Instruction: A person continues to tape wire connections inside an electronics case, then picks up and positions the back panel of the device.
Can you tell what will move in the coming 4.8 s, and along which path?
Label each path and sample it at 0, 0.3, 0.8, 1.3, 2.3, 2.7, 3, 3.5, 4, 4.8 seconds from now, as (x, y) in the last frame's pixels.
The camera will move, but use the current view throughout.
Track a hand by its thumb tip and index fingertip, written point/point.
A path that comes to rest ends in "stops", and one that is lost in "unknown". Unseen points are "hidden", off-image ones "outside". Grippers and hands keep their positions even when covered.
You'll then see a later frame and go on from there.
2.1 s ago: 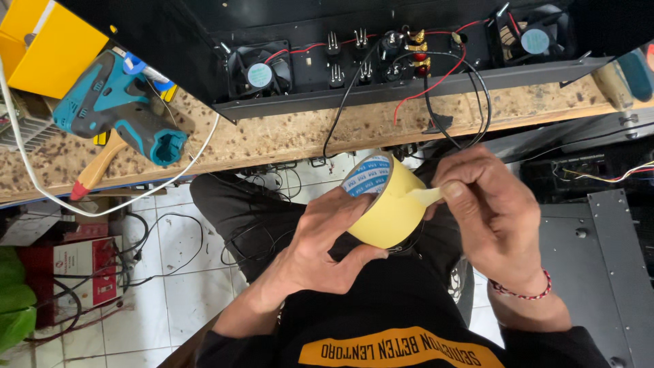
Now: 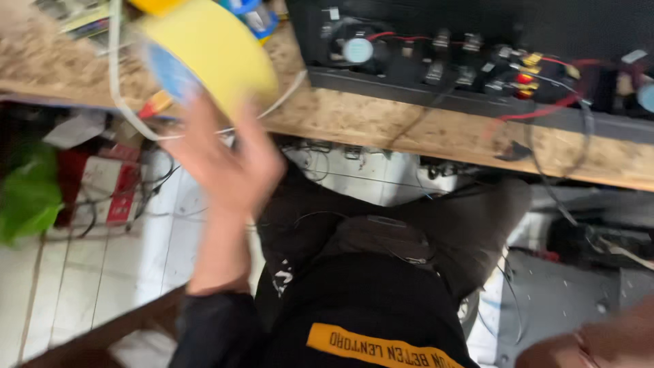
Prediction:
roll of yellow masking tape: (204, 63) outside (233, 34) stops
strip of masking tape: hidden outside outside (606, 79) outside (626, 44) (629, 44) (618, 47) (636, 55) (624, 50)
red and black fan wires: (574, 78) (574, 78) (574, 78) (574, 78) (639, 35) (631, 23) (647, 27) (641, 37) (651, 38) (645, 45)
left hand: (248, 107)/(200, 103) (219, 18)/(204, 27) (232, 25)/(223, 47) (431, 64)/(458, 67) (595, 56)/(614, 46) (599, 53)/(608, 44) (603, 56)/(616, 39) (599, 55)/(615, 37) (605, 58)/(612, 41) (604, 55)/(616, 38)
right hand: outside/(651, 235) outside outside (613, 70)/(588, 64) outside (645, 29)/(638, 43) (650, 30)/(643, 40) (643, 37)/(635, 40) outside (651, 51)/(636, 59)

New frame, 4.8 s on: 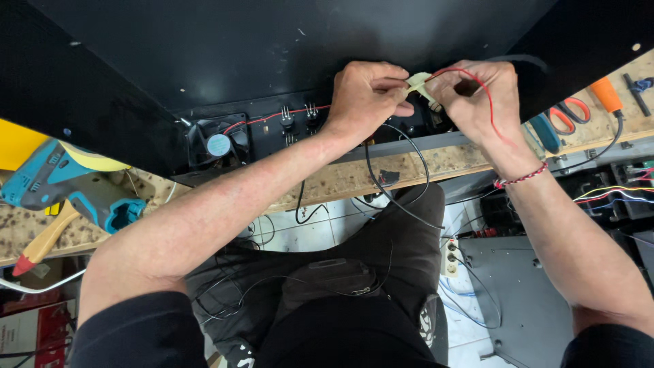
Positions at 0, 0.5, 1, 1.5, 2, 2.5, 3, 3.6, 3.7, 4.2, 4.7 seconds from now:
strip of masking tape: (419, 84) (416, 91) (416, 96) (414, 104) (418, 102) (415, 99) (413, 102) (406, 105) (408, 103) (411, 92) (418, 90)
red and black fan wires: (433, 76) (432, 76) (432, 79) (419, 91) (420, 92) (418, 81) (416, 86) (418, 90) (419, 91) (423, 88) (429, 94)
left hand: (408, 91)/(411, 77) (408, 90)/(411, 75) (404, 91)/(410, 74) (398, 93)/(405, 77) (402, 98)/(402, 78) (398, 88)/(398, 71) (394, 89)/(397, 75) (394, 92)/(397, 75) (393, 92)/(396, 77) (402, 100)/(394, 78) (400, 98)/(397, 76)
right hand: (435, 81)/(429, 88) (419, 89)/(423, 96) (429, 110)/(433, 115) (423, 93)/(416, 92) (440, 88)/(421, 91) (444, 85)/(414, 77) (417, 83)/(422, 85) (423, 87)/(422, 93) (419, 94)/(422, 91) (421, 91)/(435, 112) (432, 92)/(427, 111)

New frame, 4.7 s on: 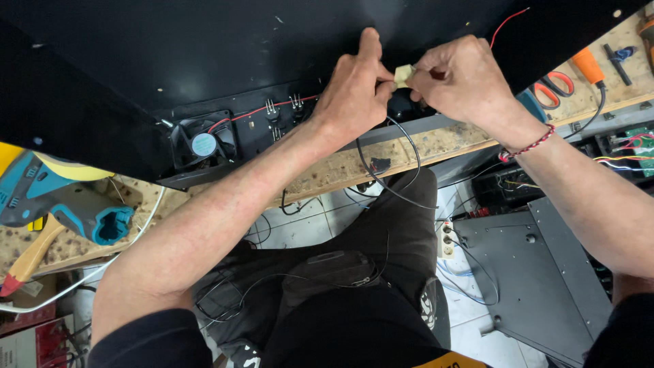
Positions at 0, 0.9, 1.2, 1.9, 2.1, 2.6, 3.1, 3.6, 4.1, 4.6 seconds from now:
red and black fan wires: (414, 79) (416, 77) (417, 73) (399, 75) (398, 77) (412, 75) (413, 73) (419, 80) (415, 78) (412, 78)
left hand: (385, 84)/(381, 63) (397, 83)/(379, 55) (391, 78)/(381, 52) (389, 81)/(382, 57) (385, 82)/(379, 58) (391, 87)/(381, 52) (388, 79)/(383, 55) (389, 83)/(381, 57) (387, 82)/(380, 57) (394, 74)/(380, 51)
right hand: (417, 76)/(413, 96) (425, 82)/(419, 88) (434, 71)/(419, 76) (399, 80)/(408, 84) (398, 84)/(417, 90) (417, 69)/(411, 78) (418, 74)/(410, 80) (426, 84)/(412, 89) (407, 80)/(410, 80) (413, 81)/(416, 93)

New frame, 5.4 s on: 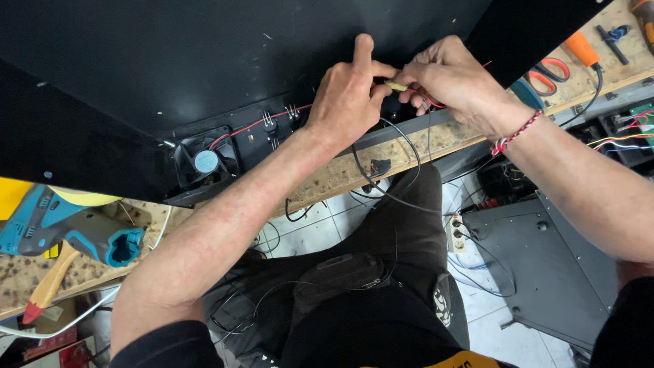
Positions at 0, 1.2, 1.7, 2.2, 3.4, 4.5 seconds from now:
red and black fan wires: (413, 91) (394, 79) (394, 85) (385, 84) (396, 86) (389, 83)
left hand: (382, 88)/(375, 57) (370, 81)/(376, 66) (364, 86)/(375, 66) (365, 83)/(376, 62) (372, 90)/(367, 64) (371, 88)/(366, 65)
right hand: (396, 74)/(397, 90) (405, 78)/(385, 82) (393, 76)/(395, 74) (387, 84)/(384, 83) (400, 79)/(398, 74) (409, 93)/(407, 92)

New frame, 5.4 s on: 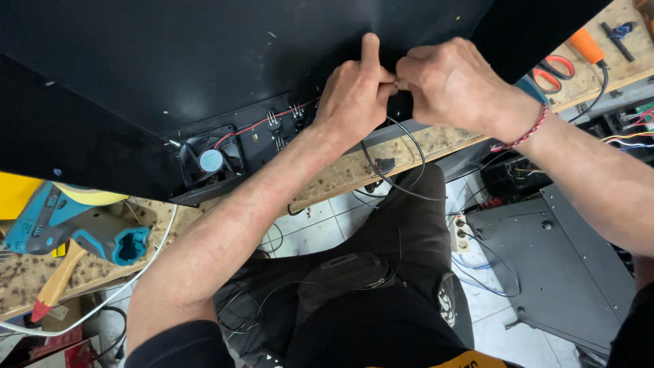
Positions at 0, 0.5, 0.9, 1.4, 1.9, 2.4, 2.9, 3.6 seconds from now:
strip of masking tape: (396, 83) (398, 76) (398, 75) (398, 72) (376, 67) (374, 67) (377, 64) (385, 57)
red and black fan wires: (405, 82) (409, 75) (394, 74) (409, 68) (383, 63) (378, 63) (382, 64) (394, 61)
left hand: (388, 86)/(377, 55) (383, 83)/(379, 57) (385, 77)/(371, 53) (381, 82)/(378, 60) (281, 106)/(291, 100) (278, 131)/(307, 98) (297, 129)/(319, 93) (292, 119)/(335, 99)
right hand: (414, 81)/(421, 85) (400, 75)/(401, 80) (406, 77)/(411, 71) (421, 67)/(409, 62) (389, 66)/(381, 58) (386, 56)/(377, 68) (391, 88)/(377, 64) (402, 91)/(393, 55)

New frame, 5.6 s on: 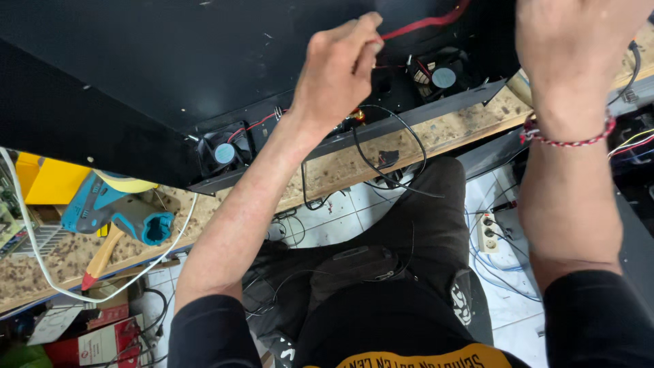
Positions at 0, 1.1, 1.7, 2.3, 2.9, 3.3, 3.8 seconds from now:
red and black fan wires: (386, 38) (369, 49) (366, 36) (359, 56) (366, 49) (364, 47) (361, 53)
left hand: (377, 45)/(382, 22) (362, 52)/(367, 54) (363, 33)/(365, 22) (351, 31)/(356, 43) (350, 36)/(357, 41) (351, 36)/(358, 38) (346, 43)/(352, 46)
right hand: outside/(505, 2) (380, 69)/(391, 74) (373, 73)/(383, 72) (410, 63)/(397, 65) (384, 78)/(390, 85) (377, 82)/(389, 81) (379, 83)/(387, 74)

